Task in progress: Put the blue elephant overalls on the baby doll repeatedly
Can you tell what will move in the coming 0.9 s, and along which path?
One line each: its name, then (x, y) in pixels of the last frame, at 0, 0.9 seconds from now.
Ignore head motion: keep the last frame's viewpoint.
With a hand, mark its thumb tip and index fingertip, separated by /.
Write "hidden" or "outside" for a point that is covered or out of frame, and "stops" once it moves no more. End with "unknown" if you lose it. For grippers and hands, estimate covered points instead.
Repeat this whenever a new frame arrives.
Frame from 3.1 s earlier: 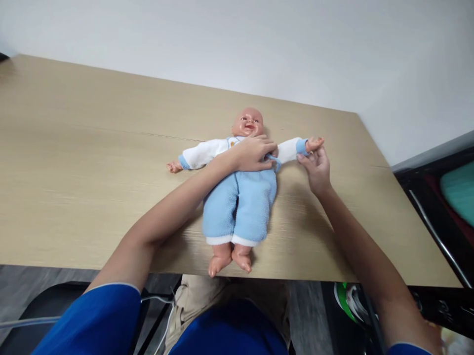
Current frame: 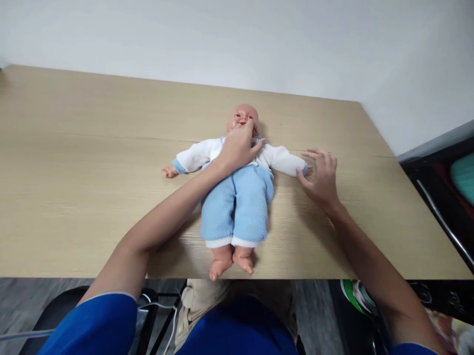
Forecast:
left hand: (260, 141)/(260, 134) (212, 162)/(209, 167)
right hand: (292, 170)/(298, 158) (267, 166)/(272, 167)

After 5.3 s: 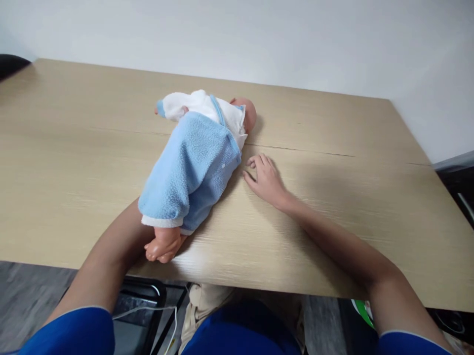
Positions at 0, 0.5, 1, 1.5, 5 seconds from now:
baby doll in white top: hidden hidden (238, 160) (252, 169) outside
blue elephant overalls: hidden hidden (235, 184) (248, 195) (277, 347)
right hand: (245, 172)/(245, 168) (293, 199)/(294, 207) (295, 196)/(294, 203) (298, 187)/(299, 187) outside

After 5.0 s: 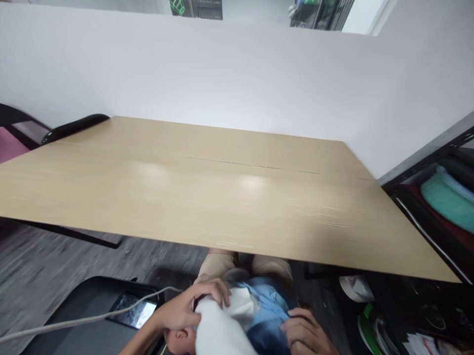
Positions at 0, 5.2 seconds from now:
baby doll in white top: (226, 320) (259, 231)
blue elephant overalls: (267, 314) (273, 274)
right hand: (284, 351)/outside (279, 229)/(278, 216)

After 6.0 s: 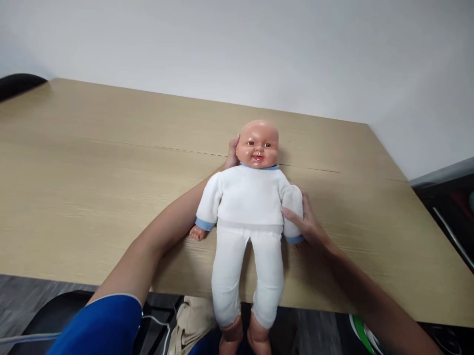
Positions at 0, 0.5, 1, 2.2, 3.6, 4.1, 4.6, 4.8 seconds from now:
baby doll in white top: (250, 219) (245, 192) (244, 189) (246, 188) (246, 187) (249, 189) (252, 202) (252, 202)
blue elephant overalls: hidden hidden hidden hidden hidden hidden (304, 347) (290, 316)
left hand: (238, 134)/(261, 145) (243, 120)/(258, 135) (244, 123)/(257, 139) (248, 123)/(258, 134) (250, 128)/(255, 138) (263, 122)/(259, 125) outside (267, 319)/(269, 306)
right hand: (280, 207)/(288, 187) (278, 214)/(290, 190) (280, 213)/(289, 189) (283, 213)/(291, 191) (282, 213)/(291, 193) (285, 204)/(302, 182) (321, 318)/(334, 329) (313, 310)/(320, 304)

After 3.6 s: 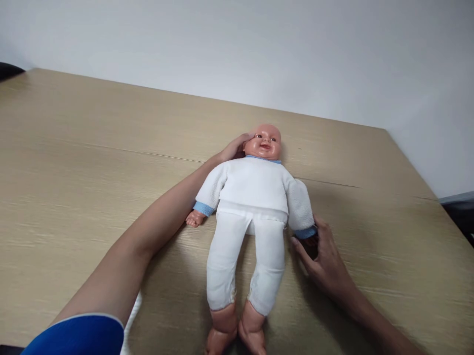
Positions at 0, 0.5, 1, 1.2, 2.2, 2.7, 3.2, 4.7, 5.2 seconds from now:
baby doll in white top: (252, 209) (254, 204) (262, 302) stops
blue elephant overalls: hidden hidden outside (297, 344) hidden hidden outside (298, 261) (315, 260)
left hand: (256, 133)/(262, 145) (276, 129)/(270, 131) outside outside/(275, 351) outside unknown
right hand: (294, 238)/(304, 213) (297, 228)/(318, 201) outside outside/(335, 346) unknown

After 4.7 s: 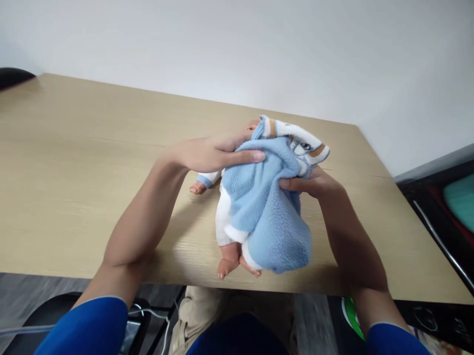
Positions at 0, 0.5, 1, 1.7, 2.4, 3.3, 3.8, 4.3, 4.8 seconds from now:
blue elephant overalls: (270, 192) (278, 187) (274, 195) (261, 260) (254, 223) (243, 247) (243, 249) (243, 228) (250, 220)
left hand: (265, 166)/(266, 162) (252, 203)/(238, 181) (245, 206)/(244, 174) (250, 268)/(241, 244) (238, 221)/(235, 219) (223, 239)/(223, 235) (223, 245)/(221, 230) (221, 221)/(218, 212) (225, 221)/(222, 204)
right hand: (274, 189)/(264, 168) (284, 184)/(262, 167) (287, 199)/(261, 183) (258, 249)/(263, 238) (253, 218)/(254, 208) (238, 243)/(242, 229) (237, 245)/(232, 217) (238, 233)/(240, 212) unknown

